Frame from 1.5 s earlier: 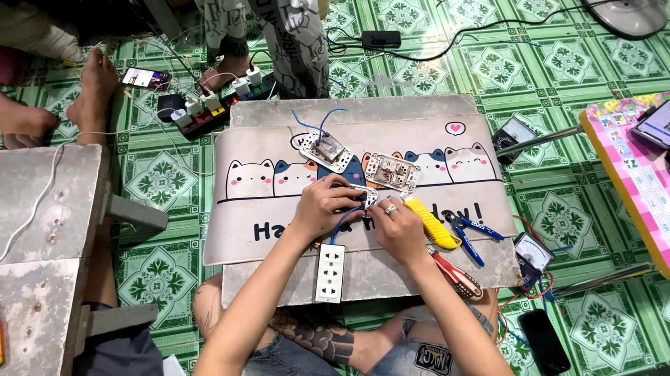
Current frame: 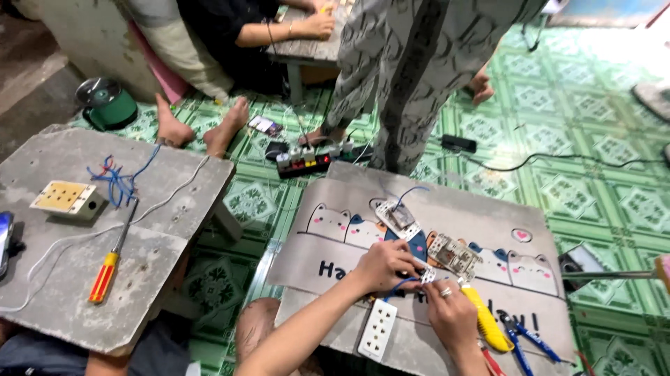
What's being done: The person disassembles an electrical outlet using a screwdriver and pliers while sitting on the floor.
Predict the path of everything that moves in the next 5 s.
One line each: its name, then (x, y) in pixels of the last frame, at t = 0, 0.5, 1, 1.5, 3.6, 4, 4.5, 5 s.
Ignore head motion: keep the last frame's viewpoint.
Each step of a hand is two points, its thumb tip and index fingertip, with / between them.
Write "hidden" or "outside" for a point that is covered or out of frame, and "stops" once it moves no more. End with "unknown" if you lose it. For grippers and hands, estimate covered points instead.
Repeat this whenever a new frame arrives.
left hand: (422, 285)/(416, 275) (429, 288)/(423, 280) (430, 287)/(423, 280) (426, 290)/(419, 280) outside (436, 289)/(428, 281) (434, 292)/(426, 280) (431, 287)/(425, 277)

